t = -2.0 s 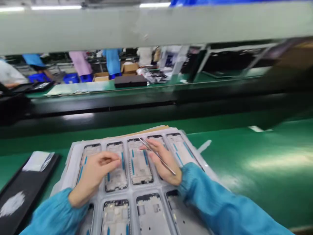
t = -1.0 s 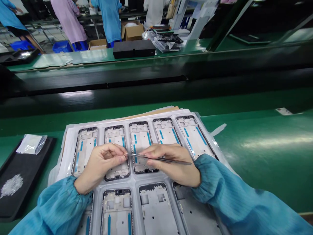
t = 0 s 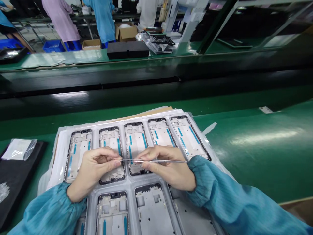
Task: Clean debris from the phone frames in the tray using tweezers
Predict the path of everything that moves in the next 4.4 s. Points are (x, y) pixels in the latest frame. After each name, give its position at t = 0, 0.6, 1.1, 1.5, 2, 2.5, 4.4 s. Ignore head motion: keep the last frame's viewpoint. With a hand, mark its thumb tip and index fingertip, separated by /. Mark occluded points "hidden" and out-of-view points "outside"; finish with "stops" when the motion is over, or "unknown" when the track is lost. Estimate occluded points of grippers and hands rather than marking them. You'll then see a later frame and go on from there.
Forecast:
metal tweezers: (154, 161) (152, 154) (167, 131) (167, 131) (168, 133) (179, 136) (190, 189)
phone frame with blue strips: (154, 210) (154, 210) (155, 220) (152, 217) (148, 227) outside outside
left hand: (121, 163)/(117, 159) (122, 161)/(121, 152) outside/(179, 231) outside outside outside (149, 215)/(142, 187)
right hand: (140, 166)/(144, 165) (142, 158)/(145, 159) (154, 129)/(155, 131) (153, 131)/(153, 132) (154, 133)/(152, 132) (162, 142)/(159, 139) (169, 189)/(168, 184)

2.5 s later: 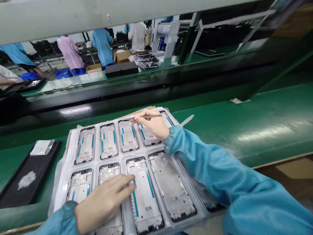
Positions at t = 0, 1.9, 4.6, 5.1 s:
metal tweezers: (147, 116) (161, 152) (142, 117) (142, 116)
left hand: (121, 189)/(134, 186) (139, 179)/(133, 162) unknown
right hand: (135, 119)/(138, 121) (148, 154)/(149, 154) (129, 130)/(127, 121) unknown

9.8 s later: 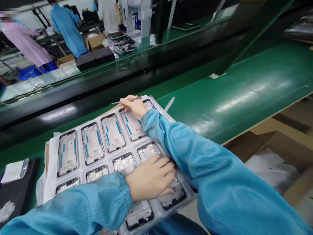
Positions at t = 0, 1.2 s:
metal tweezers: (126, 101) (170, 140)
phone frame with blue strips: (161, 175) (169, 182)
left hand: (180, 196)/(175, 172) (154, 175)/(145, 153)
right hand: (120, 99)/(123, 102) (160, 148)/(163, 148)

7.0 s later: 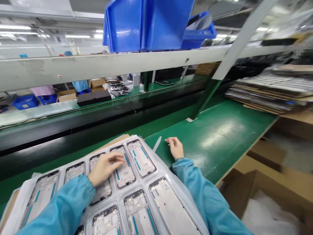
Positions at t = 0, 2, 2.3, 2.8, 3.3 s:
metal tweezers: (174, 142) (169, 144) (168, 145) (174, 145) (174, 150)
left hand: (123, 156)/(122, 153) (124, 164)/(126, 156) (117, 156)/(119, 155) (123, 179)/(117, 178) (121, 183)/(120, 182)
right hand: (170, 138)/(168, 140) (166, 154)/(162, 154) (163, 152)/(161, 155) (168, 147)/(165, 149) (170, 148)/(168, 149)

